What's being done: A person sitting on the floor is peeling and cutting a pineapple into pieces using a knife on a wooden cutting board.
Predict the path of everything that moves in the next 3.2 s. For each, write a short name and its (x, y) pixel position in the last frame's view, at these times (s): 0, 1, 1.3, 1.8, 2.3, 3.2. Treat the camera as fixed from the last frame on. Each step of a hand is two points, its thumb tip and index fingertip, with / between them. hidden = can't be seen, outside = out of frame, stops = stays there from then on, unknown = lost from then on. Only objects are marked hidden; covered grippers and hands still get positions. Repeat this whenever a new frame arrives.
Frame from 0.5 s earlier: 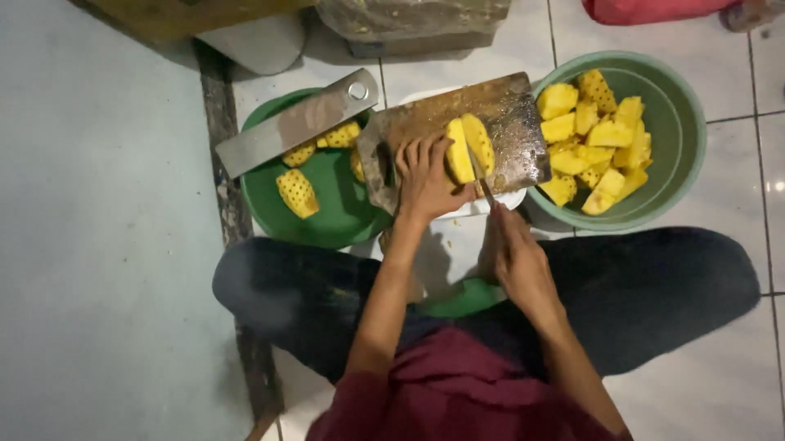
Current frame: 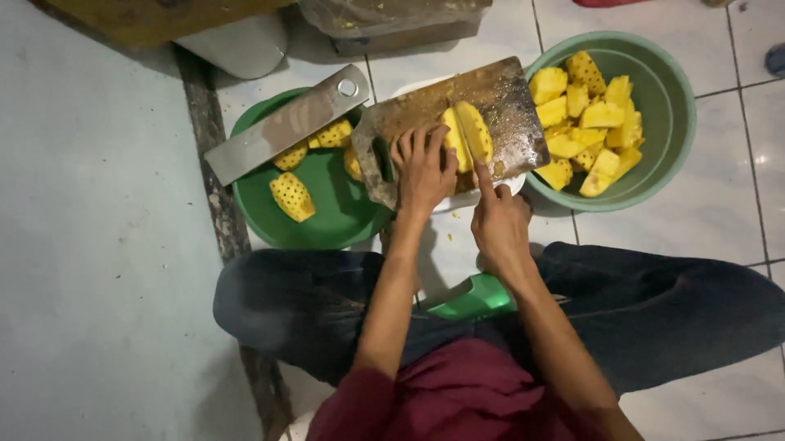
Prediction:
kitchen knife: (470, 154) (473, 166) (465, 152) (467, 150) (475, 170) (455, 141)
left hand: (454, 152)/(448, 130) (460, 159)/(444, 128) (462, 170)/(447, 128) (462, 173)/(449, 129) (465, 170)/(450, 129) (457, 170)/(444, 130)
right hand: (483, 203)/(479, 162) (486, 230)/(484, 184) (475, 205)/(471, 165) (479, 204)/(473, 167) (488, 237)/(485, 188) (472, 190)/(465, 151)

